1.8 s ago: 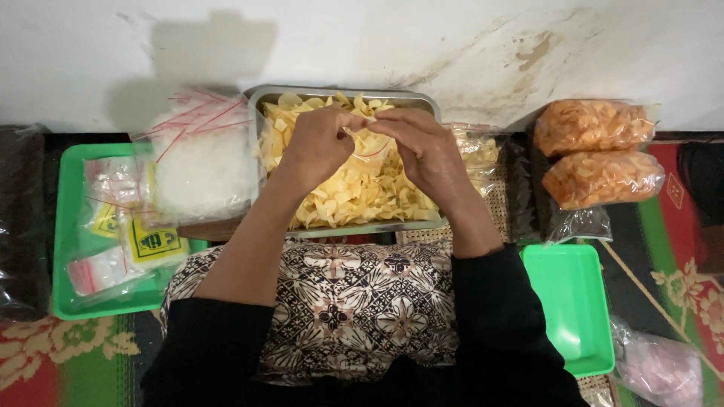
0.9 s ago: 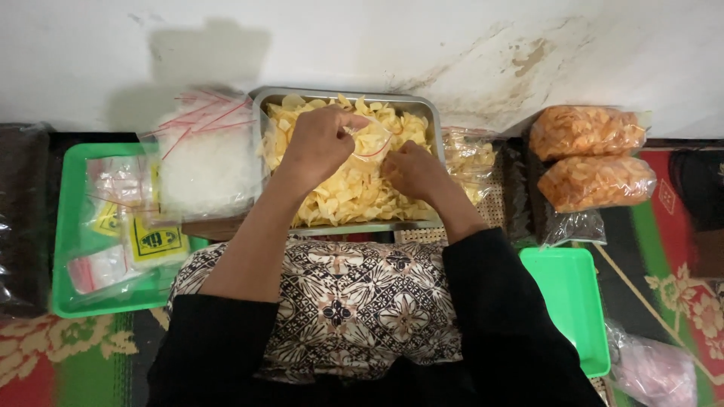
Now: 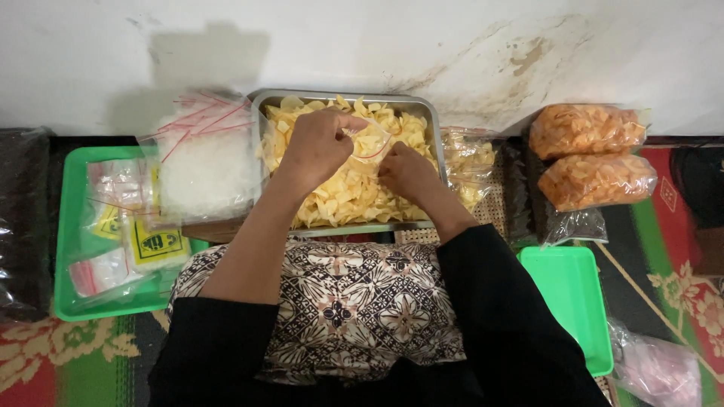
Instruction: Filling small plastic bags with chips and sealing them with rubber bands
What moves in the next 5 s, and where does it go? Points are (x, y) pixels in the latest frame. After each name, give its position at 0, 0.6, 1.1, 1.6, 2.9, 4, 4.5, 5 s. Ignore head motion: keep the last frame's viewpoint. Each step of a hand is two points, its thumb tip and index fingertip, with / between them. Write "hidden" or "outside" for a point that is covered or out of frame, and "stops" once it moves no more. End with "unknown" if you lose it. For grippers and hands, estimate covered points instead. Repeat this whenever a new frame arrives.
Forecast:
right hand: (381, 184)/(383, 175) (405, 158)/(406, 154) (379, 131)/(374, 122) (411, 123)/(405, 113) (398, 178)/(400, 176) (382, 182)/(387, 171) stops

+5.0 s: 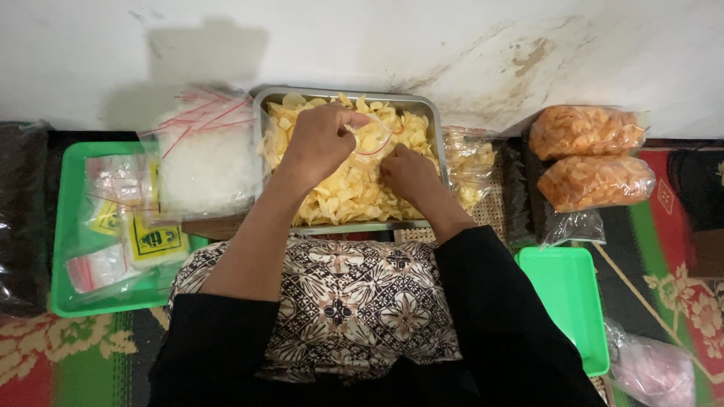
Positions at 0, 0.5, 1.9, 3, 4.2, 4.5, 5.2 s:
small clear zip bag of chips: (366, 147) (365, 146) (368, 145) (366, 149) (381, 143) (383, 143) (379, 156)
left hand: (347, 137)/(366, 123) (346, 136)/(366, 122) (348, 137)/(368, 122) (352, 138)/(369, 129) (375, 170)/(358, 127) (376, 181)/(365, 134) (384, 184)/(378, 154)
right hand: (384, 180)/(389, 173) (404, 159)/(408, 157) (390, 189)/(391, 177) (379, 127)/(368, 132) (398, 140)/(401, 133) (404, 139)/(411, 128) (386, 171)/(372, 146)

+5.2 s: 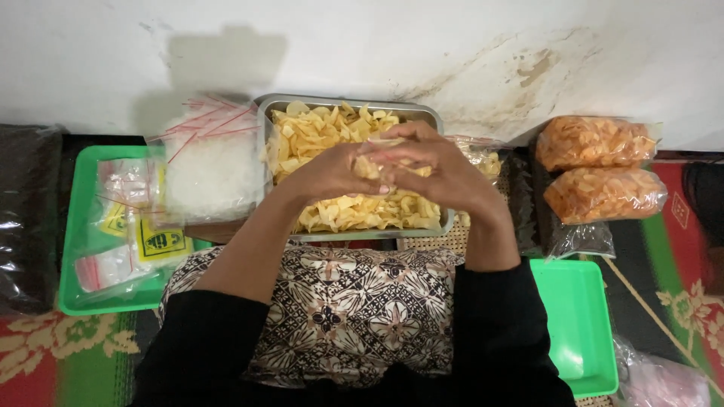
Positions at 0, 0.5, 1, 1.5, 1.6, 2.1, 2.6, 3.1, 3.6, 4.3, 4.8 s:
small clear zip bag of chips: (382, 164) (389, 152) (393, 149) (376, 157) stops
left hand: (387, 192)/(383, 162) (375, 194)/(380, 168) (360, 196)/(379, 159) (388, 178)/(391, 145) (383, 159)/(389, 142) (374, 136)/(381, 124) (372, 131)/(377, 125) (371, 130)/(376, 123) (375, 132)/(381, 126) (380, 137)/(385, 129) (376, 132)/(377, 126)
right hand: (388, 179)/(375, 154) (418, 144)/(413, 137) (428, 130)/(426, 124) (411, 143)/(411, 135) (409, 144)/(409, 136) (409, 139)/(417, 116) (410, 134)/(424, 110) (402, 136)/(421, 109) (403, 132)/(422, 112) (394, 137)/(413, 109) (396, 136)/(416, 111)

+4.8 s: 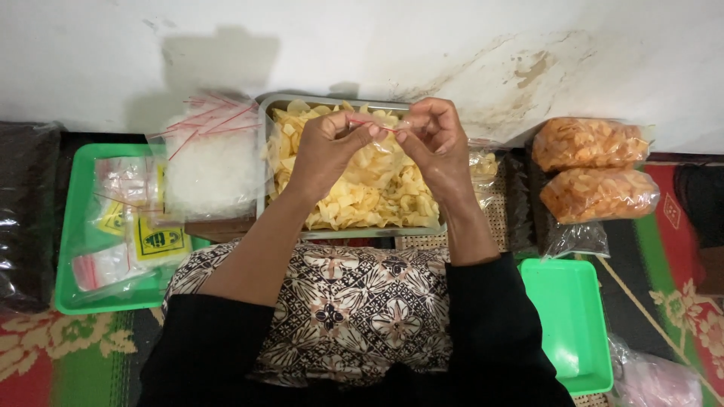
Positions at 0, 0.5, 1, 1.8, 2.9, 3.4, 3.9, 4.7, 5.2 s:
small clear zip bag of chips: (377, 154) (378, 157) (377, 156) (380, 157) (381, 155) (383, 154) (383, 156) (379, 150) (369, 119)
left hand: (376, 129)/(377, 123) (380, 133)/(380, 131) (384, 138)/(385, 130) (383, 141)/(382, 130) (375, 138)/(379, 131) (368, 127)/(380, 127) (395, 181)/(390, 153) (377, 169)/(376, 148) (378, 145)/(365, 103)
right hand: (396, 133)/(416, 108) (395, 135)/(414, 112) (393, 135)/(409, 110) (386, 136)/(405, 115) (388, 136)/(405, 116) (392, 134)/(410, 115) (392, 134)/(412, 114) (411, 129)/(430, 90) (381, 164)/(387, 144)

